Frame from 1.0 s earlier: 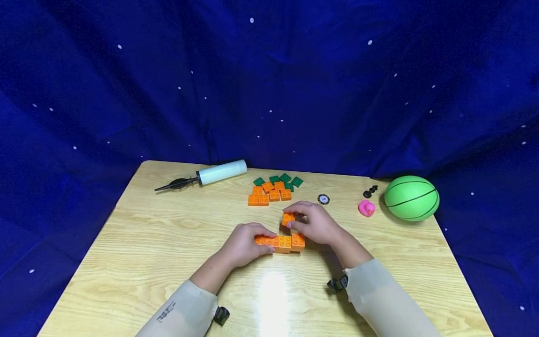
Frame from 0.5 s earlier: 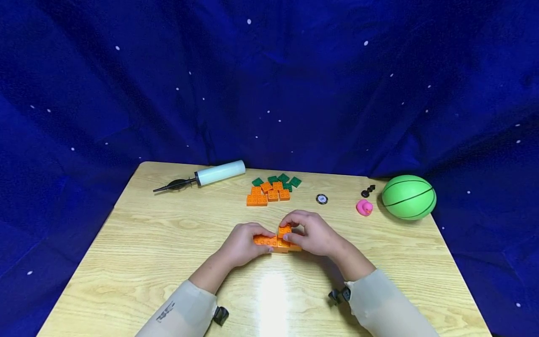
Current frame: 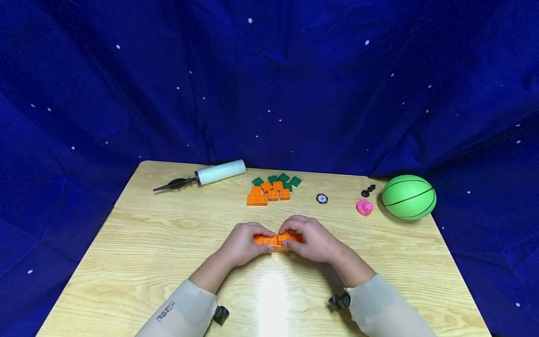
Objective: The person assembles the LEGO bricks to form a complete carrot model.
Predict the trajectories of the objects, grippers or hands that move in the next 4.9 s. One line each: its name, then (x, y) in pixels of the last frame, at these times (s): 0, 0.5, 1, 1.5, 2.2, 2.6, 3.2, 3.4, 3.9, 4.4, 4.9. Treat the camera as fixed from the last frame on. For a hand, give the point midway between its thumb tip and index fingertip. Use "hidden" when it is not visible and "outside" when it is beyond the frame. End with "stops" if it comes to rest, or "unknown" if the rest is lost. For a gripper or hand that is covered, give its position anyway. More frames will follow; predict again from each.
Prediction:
left hand: (278, 238) (278, 238) (278, 238) (278, 238) (277, 238) (278, 238) (278, 238) (278, 238) (276, 235) (264, 219) (253, 206)

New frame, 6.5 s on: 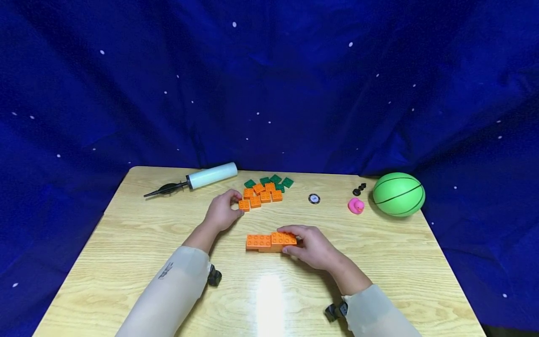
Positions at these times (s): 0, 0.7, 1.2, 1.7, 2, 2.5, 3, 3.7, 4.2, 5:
small orange LEGO brick: (244, 205) (243, 214) (249, 218) (255, 226) (260, 232) (264, 237) (265, 238) (265, 237) (265, 238) hidden
left hand: (247, 203) (248, 212) (254, 217) (259, 226) (264, 233) (267, 238) (270, 239) (272, 240) (272, 239) (268, 227)

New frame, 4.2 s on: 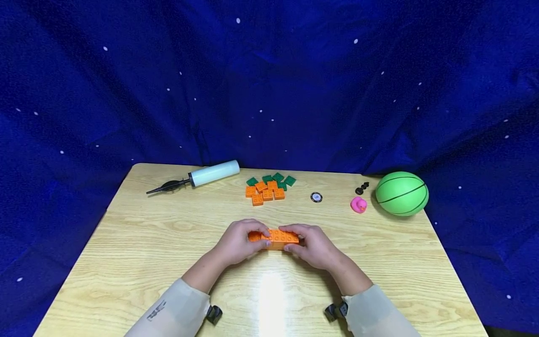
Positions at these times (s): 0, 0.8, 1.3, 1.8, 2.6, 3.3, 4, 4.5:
small orange LEGO brick: (257, 199) (257, 199) (257, 199) (257, 199) (258, 199) (257, 207) (250, 212) (248, 218)
left hand: (274, 237) (270, 225) (262, 209) (261, 200) (262, 199) (260, 206) (254, 212) (253, 217)

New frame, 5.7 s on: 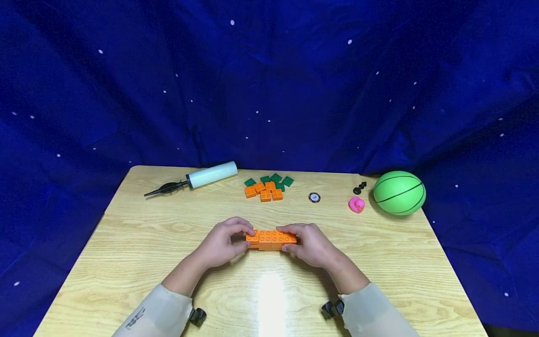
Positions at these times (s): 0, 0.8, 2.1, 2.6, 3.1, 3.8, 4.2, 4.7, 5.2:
small orange LEGO brick: (277, 195) (277, 195) (277, 195) (277, 195) (277, 195) (280, 203) (283, 209) (290, 214) (294, 218)
right hand: (283, 235) (283, 235) (281, 230) (284, 214) (284, 199) (282, 204) (284, 209) (290, 211) (292, 215)

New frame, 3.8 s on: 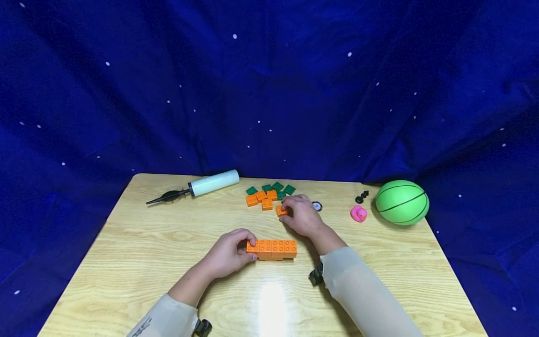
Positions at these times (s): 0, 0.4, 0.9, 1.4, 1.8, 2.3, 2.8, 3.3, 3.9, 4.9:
small orange LEGO brick: (281, 211) (284, 217) (291, 223) (295, 226) (291, 236) (288, 243) (286, 245) (286, 245) (285, 244) hidden
right hand: (284, 212) (285, 217) (291, 219) (294, 223) (290, 233) (286, 241) (285, 242) (285, 243) (285, 242) (280, 215)

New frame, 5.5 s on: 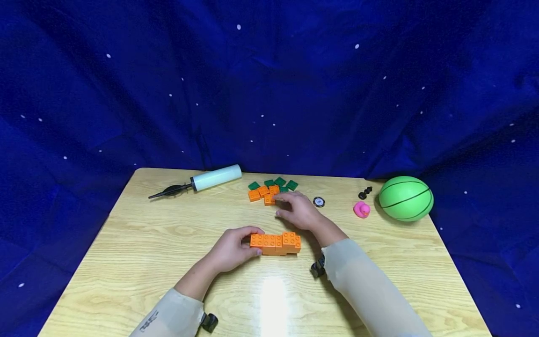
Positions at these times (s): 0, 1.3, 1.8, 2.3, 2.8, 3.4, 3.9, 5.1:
small orange LEGO brick: (269, 200) (279, 217) (280, 218) (279, 225) (276, 235) (276, 237) (276, 237) hidden
right hand: (277, 203) (281, 213) (282, 215) (279, 222) (278, 232) (279, 236) (279, 237) (295, 241)

